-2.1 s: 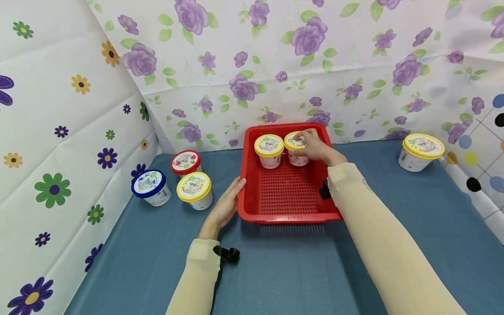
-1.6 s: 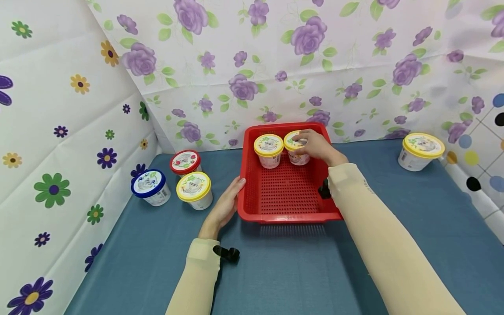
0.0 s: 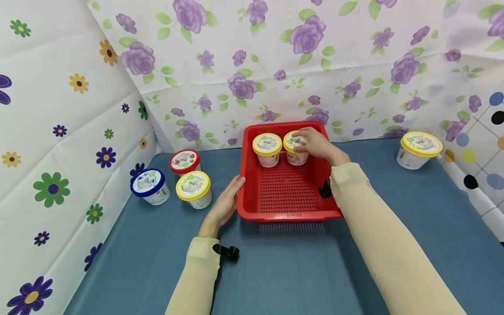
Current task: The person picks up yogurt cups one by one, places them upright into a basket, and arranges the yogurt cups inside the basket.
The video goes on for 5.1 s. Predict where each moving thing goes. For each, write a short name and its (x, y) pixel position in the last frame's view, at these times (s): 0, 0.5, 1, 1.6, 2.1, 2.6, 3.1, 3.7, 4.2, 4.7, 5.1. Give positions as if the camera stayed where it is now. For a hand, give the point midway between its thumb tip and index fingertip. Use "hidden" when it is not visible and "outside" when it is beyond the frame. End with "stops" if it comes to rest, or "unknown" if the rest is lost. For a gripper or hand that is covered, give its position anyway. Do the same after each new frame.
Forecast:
right hand: (290, 144) (292, 137) (294, 136) (301, 129) (312, 126) (323, 127) (337, 129) (357, 133) (377, 136) (398, 137) (407, 139)

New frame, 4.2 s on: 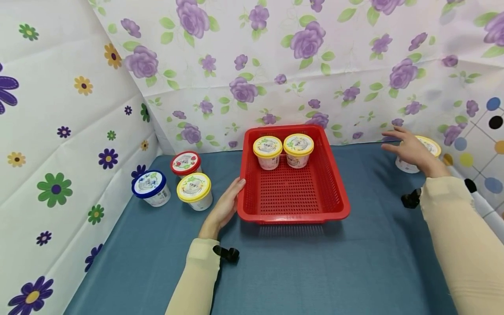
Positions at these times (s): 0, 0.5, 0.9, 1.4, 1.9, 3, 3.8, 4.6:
yellow-lidded yogurt cup: (417, 154) (417, 154) (415, 154) (415, 154) (414, 154) (415, 153) (402, 139) (385, 129)
right hand: (376, 139) (397, 141) (406, 143) (406, 146) (407, 146) (407, 146) (393, 133) (376, 122)

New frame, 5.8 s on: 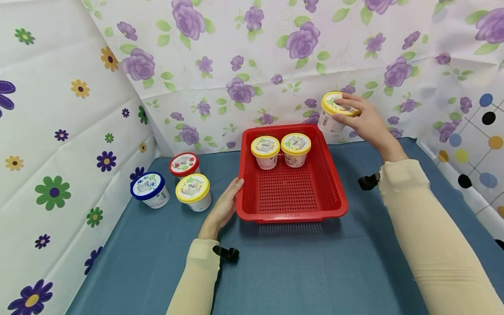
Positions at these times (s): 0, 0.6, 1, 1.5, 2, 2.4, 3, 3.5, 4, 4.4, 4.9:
yellow-lidded yogurt cup: (336, 112) (307, 118) (290, 123) (274, 139) (269, 155) (271, 166) (272, 175) (272, 174) (271, 174) (268, 175) (266, 175)
right hand: (328, 110) (301, 115) (285, 121) (269, 136) (267, 150) (268, 160) (267, 173) (268, 175) (268, 172) (264, 173) (263, 173)

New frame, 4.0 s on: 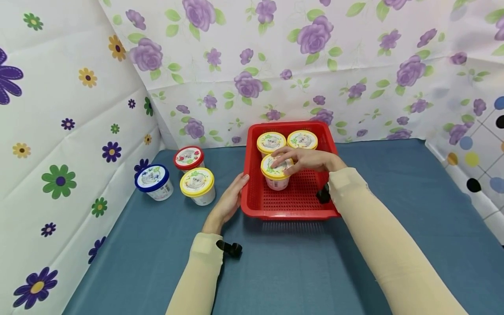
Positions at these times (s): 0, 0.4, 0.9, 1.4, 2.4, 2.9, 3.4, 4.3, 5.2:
right hand: (274, 169) (270, 169) (269, 170) (270, 168) (272, 157) (278, 150) (289, 144) (305, 137) (321, 138)

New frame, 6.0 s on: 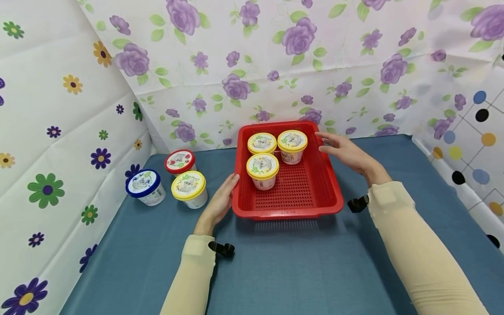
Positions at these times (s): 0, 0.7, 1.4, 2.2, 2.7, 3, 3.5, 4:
left hand: (239, 174) (233, 166) (231, 162) (227, 161) (225, 161) (223, 160) (218, 161) (214, 160)
right hand: (313, 141) (317, 144) (321, 146) (318, 151) (316, 153) stops

